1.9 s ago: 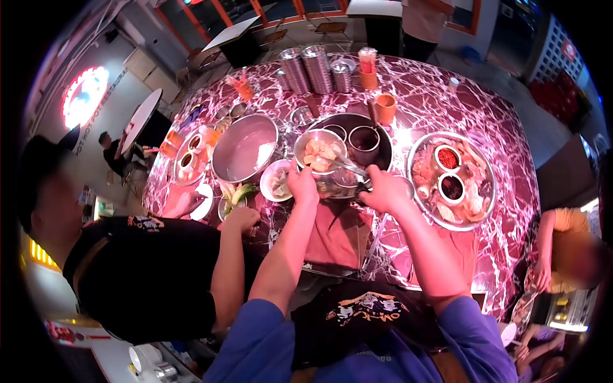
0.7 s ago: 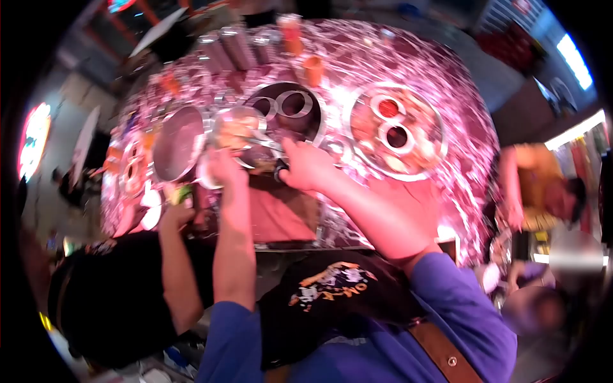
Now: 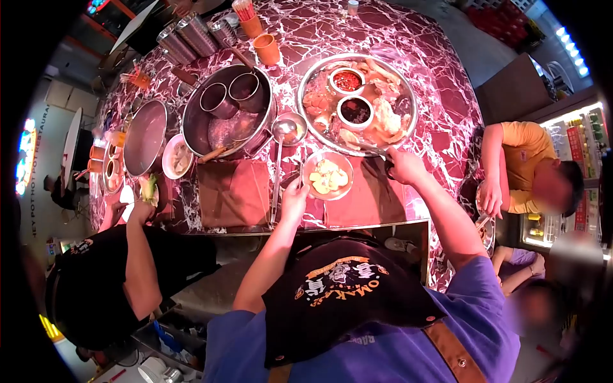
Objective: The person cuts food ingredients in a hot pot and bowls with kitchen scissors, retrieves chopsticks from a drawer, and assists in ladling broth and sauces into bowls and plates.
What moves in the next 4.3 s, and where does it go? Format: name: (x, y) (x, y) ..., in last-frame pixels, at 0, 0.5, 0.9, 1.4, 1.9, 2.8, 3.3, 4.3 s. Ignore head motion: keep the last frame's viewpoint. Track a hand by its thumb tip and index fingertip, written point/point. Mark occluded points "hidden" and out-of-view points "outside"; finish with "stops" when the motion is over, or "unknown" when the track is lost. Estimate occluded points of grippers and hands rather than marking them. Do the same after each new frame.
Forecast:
black-handled kitchen scissors: (382, 157) (397, 156) (394, 152) (376, 163) (339, 181) (337, 204) (336, 207) (428, 140)
thin two-pronged metal fork: hidden hidden (350, 143) (328, 164) (298, 201) (296, 202) (299, 200) (329, 151)
pale oblong food piece: hidden (363, 143) (365, 143) (335, 141) (303, 172) (306, 182) (309, 181) hidden
left hand: (309, 184)/(305, 172) (329, 149)/(329, 154) (340, 149)/(341, 153) (316, 183)/(317, 177) (294, 211)/(294, 204) (289, 211)/(295, 208) (292, 211)/(296, 208) (311, 171)/(314, 166)
right hand: (391, 169)/(392, 156) (407, 167)/(403, 153) (409, 168)/(402, 150) (393, 177)/(388, 154) (358, 196)/(353, 174) (344, 225)/(350, 201) (343, 228)/(348, 207) (434, 161)/(437, 148)

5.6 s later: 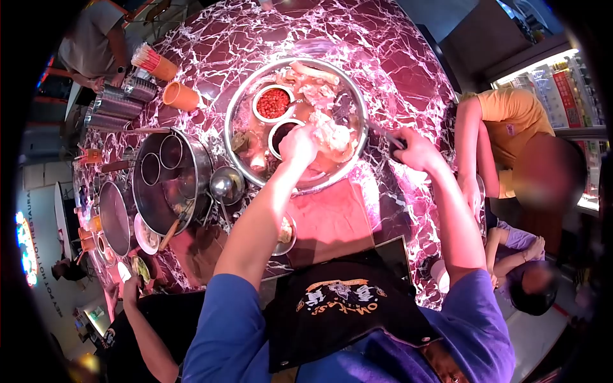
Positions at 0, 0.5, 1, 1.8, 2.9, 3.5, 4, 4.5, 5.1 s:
black-handled kitchen scissors: (387, 136) (371, 130) (376, 148) (362, 141) (357, 129) (373, 158) (298, 247) (291, 257) (292, 256)
thin two-pronged metal fork: hidden hidden (310, 129) hidden hidden (297, 153) (246, 257) (236, 265) (240, 260)
dark rice cake slab: (347, 108) (347, 108) (340, 112) (348, 105) (343, 95) (329, 112) (272, 215) (267, 222) (264, 214)
left hand: (312, 136)/(313, 131) (314, 135)/(312, 134) (304, 132)/(308, 128) (314, 133)/(316, 130) (314, 131)/(318, 127) (288, 161)/(290, 154) (241, 270)/(239, 263) (234, 276)/(232, 270) (237, 271)/(236, 264)
right hand: (396, 154)/(396, 137) (387, 151)/(385, 133) (385, 172)/(392, 149) (366, 160)/(371, 142) (362, 150)/(368, 128) (383, 184)/(387, 162) (315, 262)/(303, 239) (309, 271)/(299, 252) (314, 276)/(304, 254)

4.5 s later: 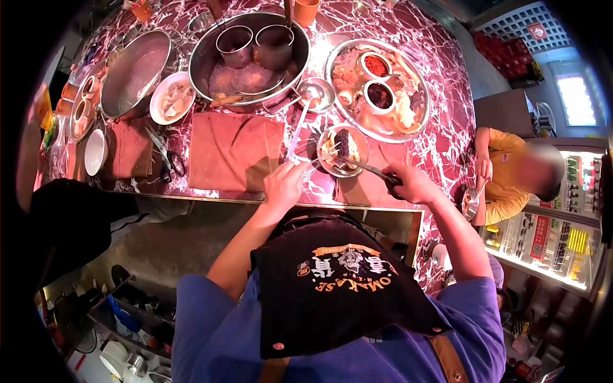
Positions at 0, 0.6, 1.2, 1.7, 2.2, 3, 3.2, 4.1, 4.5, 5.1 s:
small steel bowl of cut food: (342, 150) (342, 150) (342, 150) (342, 150) (342, 150) (342, 150) (342, 150) (342, 150) (342, 150) (215, 196)
black-handled kitchen scissors: (377, 172) (385, 169) (377, 176) (381, 163) (379, 176) (375, 169) (373, 174) (379, 172) (388, 162) (266, 197)
thin two-pronged metal fork: (315, 160) (318, 158) (331, 171) (323, 162) (325, 159) (327, 155) (327, 158) (292, 155) hidden hidden
left hand: (299, 174)/(306, 163) (304, 170)/(307, 162) (314, 182)/(315, 177) (312, 167)/(314, 163) (333, 177)/(339, 184) (320, 165)/(321, 159) (317, 165)/(319, 158) (299, 169)/(297, 167) (332, 165)/(325, 152) (211, 223)/(198, 205)
right hand: (393, 189)/(386, 170) (403, 191)/(397, 170) (394, 197)/(389, 178) (400, 179)/(393, 169) (389, 191)/(387, 171) (387, 195)/(391, 170) (387, 200)/(386, 181) (391, 193)/(391, 175) (406, 177)/(398, 166) (293, 207)/(277, 193)

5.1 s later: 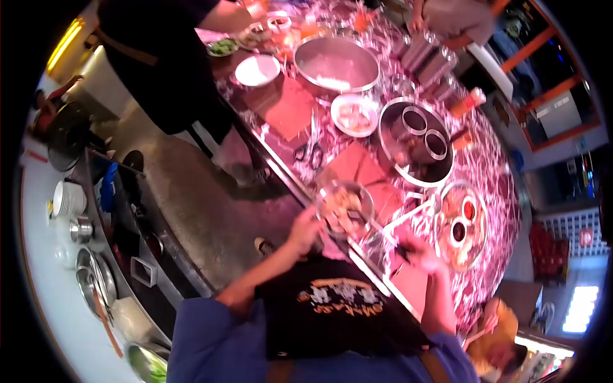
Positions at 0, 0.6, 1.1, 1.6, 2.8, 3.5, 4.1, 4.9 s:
small steel bowl of cut food: (344, 208) (181, 172) (120, 171) (119, 114) (226, 48) stops
black-handled kitchen scissors: (389, 239) (221, 162) (123, 153) (132, 100) (274, 30) (286, 36) (286, 34) (281, 29)
thin two-pronged metal fork: hidden (162, 177) (129, 142) (111, 120) (220, 39) hidden hidden (280, 27)
left hand: (325, 221)/(325, 201) (177, 194)/(174, 184) (122, 189)/(120, 186) (116, 128)/(116, 123) (211, 43)/(215, 43) (255, 24)/(259, 27) (267, 29)/(266, 33) (273, 28)/(275, 30)
right hand: (402, 258)/(396, 242) (237, 174)/(225, 161) (126, 159)/(121, 150) (128, 110)/(135, 102) (266, 35)/(277, 34) (283, 38)/(288, 39) (286, 33)/(286, 37) (270, 33)/(284, 33)

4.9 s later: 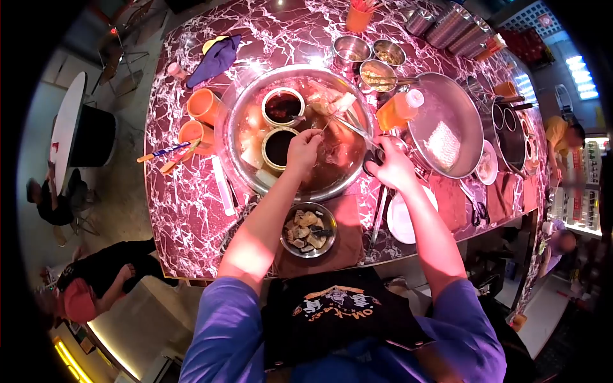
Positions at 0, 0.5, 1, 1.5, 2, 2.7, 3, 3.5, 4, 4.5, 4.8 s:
black-handled kitchen scissors: (366, 140) (384, 166) (346, 248) (335, 265) (341, 278) (342, 275) (332, 271) (338, 288) (371, 258) (344, 221) (345, 219)
thin two-pronged metal fork: (327, 125) (325, 133) (278, 244) (275, 261) (283, 256) (284, 253) (287, 256) (283, 257) (253, 260) (275, 243) (275, 243)
pale fish cake piece: (342, 102) (343, 111) (305, 230) (303, 238) (302, 239) (303, 236) hidden hidden hidden hidden hidden
left hand: (319, 137)/(322, 135) (312, 149)/(315, 144) (269, 250)/(271, 244) (263, 269)/(266, 263) (277, 263)/(279, 257) (275, 260)/(277, 254) (275, 262)/(276, 260) (267, 260)/(269, 255) (251, 259)/(254, 253) (279, 247)/(279, 236) (245, 274)/(244, 269)
right hand: (371, 165)/(380, 143) (397, 194)/(398, 172) (372, 268)/(368, 242) (353, 281)/(348, 259) (362, 295)/(359, 270) (367, 289)/(360, 272) (345, 289)/(349, 264) (365, 300)/(356, 285) (373, 269)/(372, 253) (349, 241)/(352, 223) (345, 250)/(345, 236)

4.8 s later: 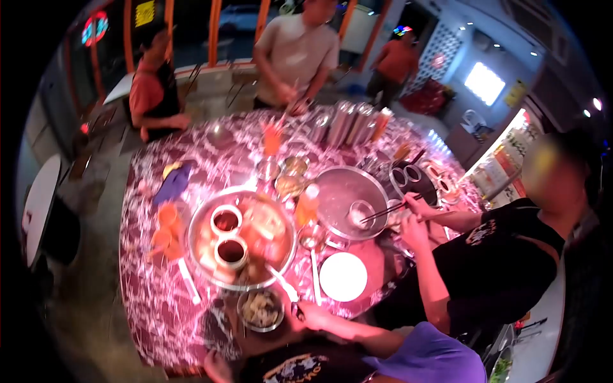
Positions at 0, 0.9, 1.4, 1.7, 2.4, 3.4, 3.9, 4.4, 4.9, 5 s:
left hand: (218, 352)/(215, 349) (183, 366)/(182, 363) (185, 372)/(182, 368) (185, 380)/(183, 378) (189, 371)/(190, 368) (196, 370)/(196, 368) unknown
right hand: (297, 316)/(294, 307) outside outside outside outside outside unknown

